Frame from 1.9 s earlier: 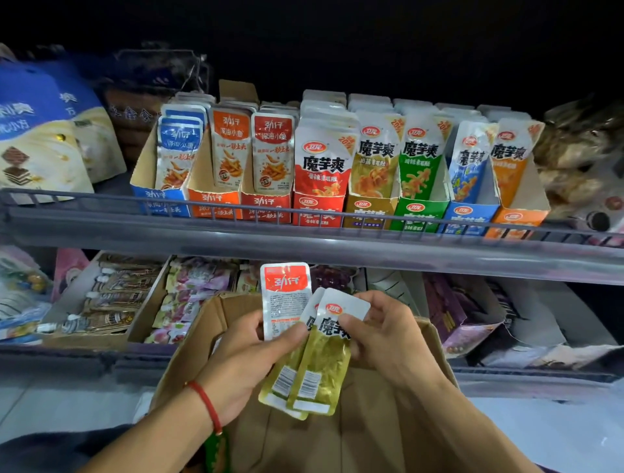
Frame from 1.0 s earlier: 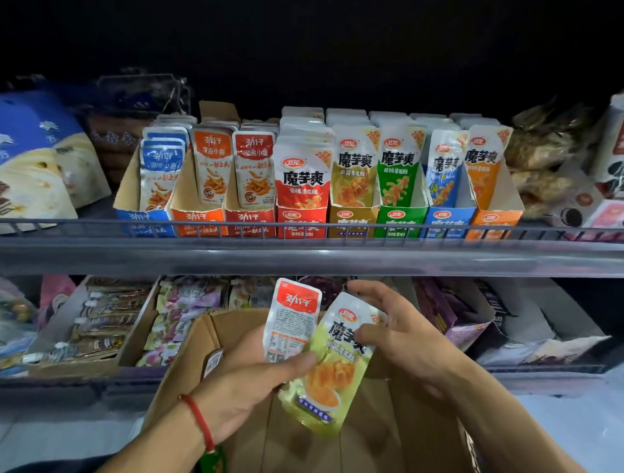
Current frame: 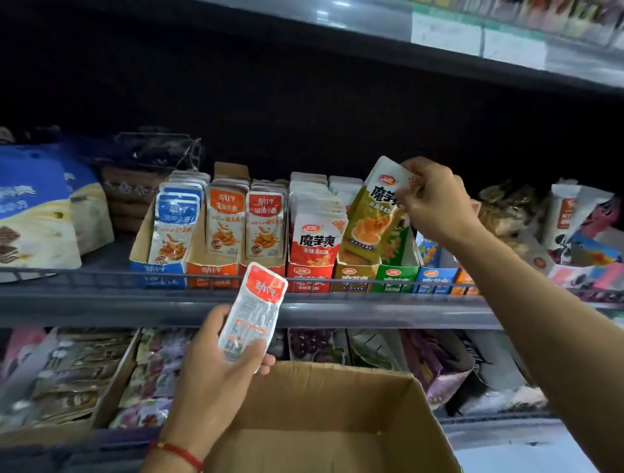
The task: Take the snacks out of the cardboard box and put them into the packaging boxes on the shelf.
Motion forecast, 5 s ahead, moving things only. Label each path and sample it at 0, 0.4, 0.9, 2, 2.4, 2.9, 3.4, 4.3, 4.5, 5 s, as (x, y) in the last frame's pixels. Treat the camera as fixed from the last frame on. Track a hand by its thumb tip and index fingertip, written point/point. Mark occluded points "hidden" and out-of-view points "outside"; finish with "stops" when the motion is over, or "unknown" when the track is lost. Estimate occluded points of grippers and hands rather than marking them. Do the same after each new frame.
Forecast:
pair of yellow konjac snack packets: (378, 209) (359, 234) stops
red and white fish snack packet: (253, 312) (251, 306) (251, 305) (264, 227) stops
green konjac snack packet: outside outside outside outside outside outside outside (315, 407) (335, 393) (426, 341)
red and white fish snack packet: hidden hidden hidden hidden hidden hidden hidden (274, 421) (290, 416) (298, 367)
left hand: (261, 338)/(255, 316) (261, 331)/(249, 309) (240, 335)/(230, 303) (174, 297)/(185, 284) (180, 316)/(182, 302) (189, 415)/(187, 378) (215, 400)/(193, 391) (300, 409)/(285, 381) (300, 405)/(296, 383) (293, 367)/(294, 352)
right hand: (402, 190)/(397, 170) (366, 219)/(364, 199) (300, 307)/(278, 264) (268, 204)/(273, 194) (260, 176)/(263, 170) outside/(199, 447) outside (309, 410)/(313, 409) (320, 388)/(324, 372) (419, 347)/(420, 328)

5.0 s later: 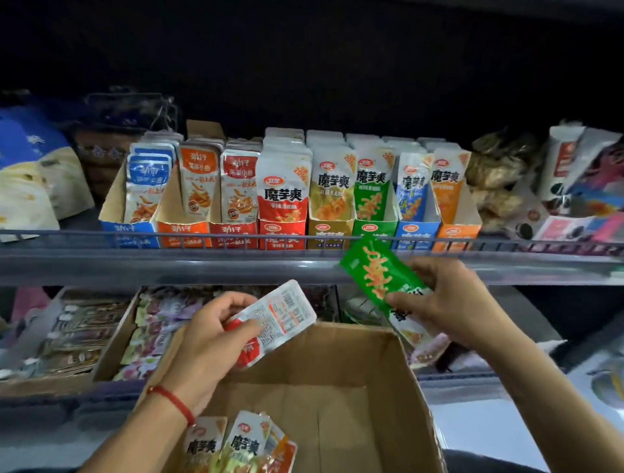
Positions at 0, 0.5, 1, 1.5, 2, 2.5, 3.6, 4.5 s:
green konjac snack packet: (392, 293) (391, 186) (375, 185) stops
red and white fish snack packet: (272, 323) (266, 282) (274, 285) (257, 290) (226, 272) (235, 166) (239, 187) (239, 187)
yellow konjac snack packet: (243, 449) (243, 449) (243, 449) (243, 449) (243, 449) (243, 449) (243, 449) (274, 397)
left hand: (262, 321)/(262, 306) (251, 287)/(247, 266) (254, 292)/(253, 269) (243, 289)/(234, 266) (203, 269)/(214, 280) (164, 240)/(150, 228) (164, 362)/(169, 340) (253, 379)/(248, 329)
right hand: (387, 299)/(390, 281) (413, 177)/(406, 150) (372, 163)/(373, 148) (287, 301)/(268, 264) (238, 235)/(229, 198) (246, 127)/(237, 126) (239, 448)/(222, 420) (290, 411)/(298, 393)

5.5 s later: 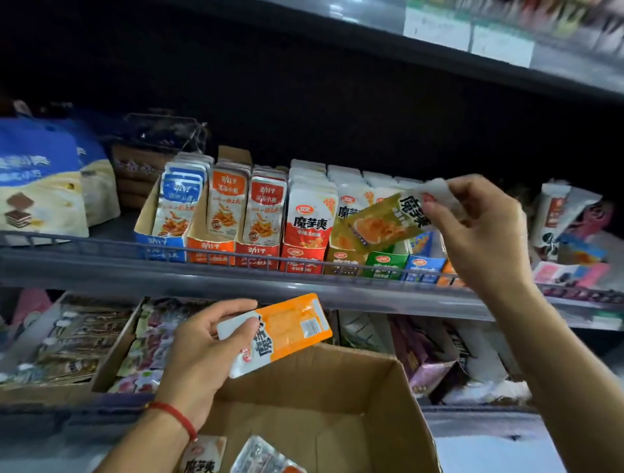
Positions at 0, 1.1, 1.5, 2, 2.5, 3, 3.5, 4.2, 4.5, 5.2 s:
yellow konjac snack packet: (395, 217) (353, 220) stops
orange konjac snack packet: (275, 335) (314, 339) (424, 284) (477, 207) (468, 217) (454, 224) stops
yellow konjac snack packet: (202, 458) (202, 458) (202, 458) (202, 458) (202, 458) (202, 458) (202, 458) (202, 458) outside (240, 383)
orange and white fish snack packet: (265, 460) (265, 460) (265, 460) (265, 460) (265, 460) (265, 460) (265, 460) outside outside (284, 357)
left hand: (257, 324)/(258, 306) (285, 331)/(293, 315) (392, 253)/(394, 267) (473, 167)/(467, 180) (472, 180)/(460, 187) (447, 213)/(455, 210) (246, 379)/(259, 380) (222, 359)/(235, 347) (227, 363)/(240, 351) (276, 372)/(278, 354)
right hand: (423, 201)/(433, 202) (363, 341)/(343, 309) (453, 297)/(441, 301) (529, 294)/(528, 282) (525, 288)/(529, 275) (451, 298)/(446, 292) (278, 463)/(259, 440) (201, 471)/(210, 445) (215, 463)/(216, 438) (295, 340)/(293, 333)

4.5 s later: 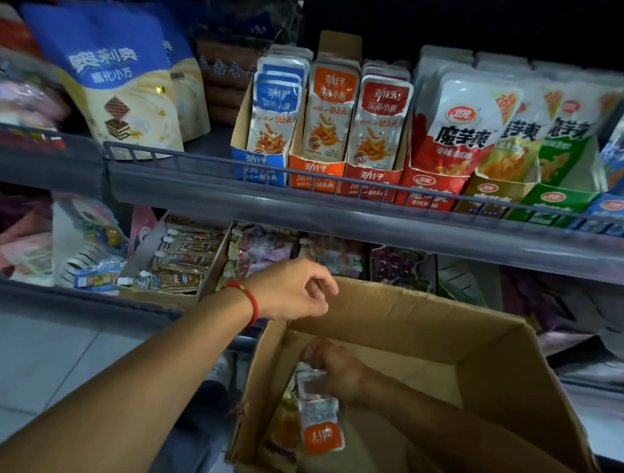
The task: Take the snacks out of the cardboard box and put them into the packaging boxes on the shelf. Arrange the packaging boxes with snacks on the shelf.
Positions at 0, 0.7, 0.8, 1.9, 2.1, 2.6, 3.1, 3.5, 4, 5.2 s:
yellow konjac snack packet: (284, 424) (372, 341) (384, 335) (604, 92) (542, 123) (523, 132) stops
orange and white fish snack packet: (319, 410) (451, 322) (465, 322) (438, 207) (417, 198) (395, 179) (320, 33) (327, 47) (310, 93) (320, 55)
left hand: (329, 302)/(340, 291) (390, 324)/(389, 302) (391, 323)/(396, 292) (373, 227)/(368, 205) (361, 217)/(359, 192) (355, 208)/(333, 172) (271, 162)/(274, 149) (276, 161)/(268, 144) (301, 182)/(294, 142) (267, 167)/(260, 120)
right hand: (308, 386)/(307, 364) (416, 291)/(411, 282) (425, 296)/(419, 283) outside (558, 108)/(572, 110) (397, 234)/(387, 165) (340, 61)/outside (354, 55)/(358, 22) (332, 98)/(335, 71) (261, 138)/(270, 56)

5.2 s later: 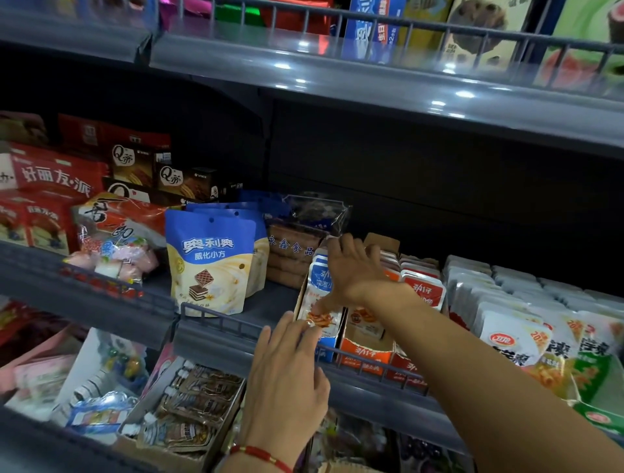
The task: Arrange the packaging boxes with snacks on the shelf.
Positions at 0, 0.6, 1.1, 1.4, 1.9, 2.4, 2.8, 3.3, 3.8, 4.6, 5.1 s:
red and white fish snack packet: (421, 296) (421, 296) (421, 296) (421, 296) (421, 296) (421, 296) (421, 296) (421, 296) (421, 296) (426, 320) (430, 324)
orange and white fish snack packet: (367, 312) (367, 312) (367, 312) (367, 312) (367, 312) (367, 312) (391, 303) (382, 296) (386, 299) (413, 323) (413, 323)
stack of blue fish snack packets: (322, 293) (321, 291) (323, 288) (325, 286) (323, 288) (352, 273) stops
left hand: (327, 351)/(324, 307) (329, 355)/(327, 312) (330, 356)/(326, 311) (332, 358)/(327, 310) (331, 359)/(327, 312) (328, 371)/(329, 328) (395, 287)/(409, 244) (380, 301)/(388, 255) (369, 298)/(381, 258) (413, 322)/(424, 273) (414, 321)/(426, 266)
right hand: (313, 308)/(328, 244) (316, 293)/(317, 233) (318, 282)/(323, 227) (321, 283)/(329, 230) (320, 279)/(329, 231) (373, 383)/(373, 347) (389, 423)/(380, 352) (382, 431)/(376, 355) (380, 430)/(378, 356) (471, 461)/(462, 386) (436, 443)/(427, 369)

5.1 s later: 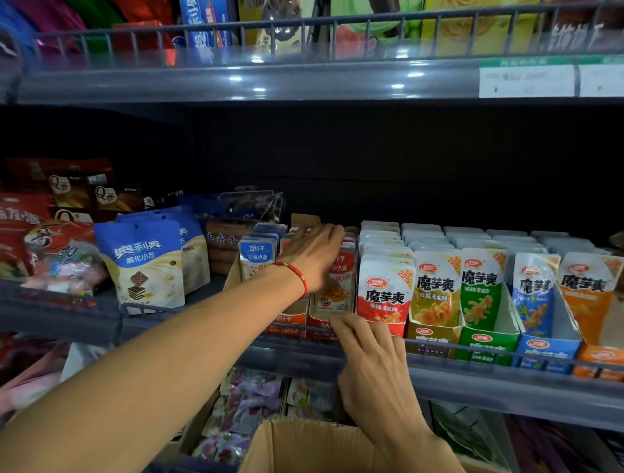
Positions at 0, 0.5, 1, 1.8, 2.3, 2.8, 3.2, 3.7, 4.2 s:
left hand: (334, 285)/(339, 235) (336, 276)/(344, 229) (331, 279)/(346, 236) (335, 281)/(355, 229) (333, 266)/(343, 214) (402, 313)/(403, 232) (410, 311)/(399, 232) (405, 316)/(409, 239) (401, 316)/(413, 236)
right hand: (349, 385)/(332, 322) (348, 371)/(333, 327) (345, 376)/(333, 329) (344, 381)/(333, 329) (348, 395)/(335, 329) (427, 377)/(415, 326) (417, 387)/(414, 327) (415, 386)/(413, 329) (416, 382)/(415, 321)

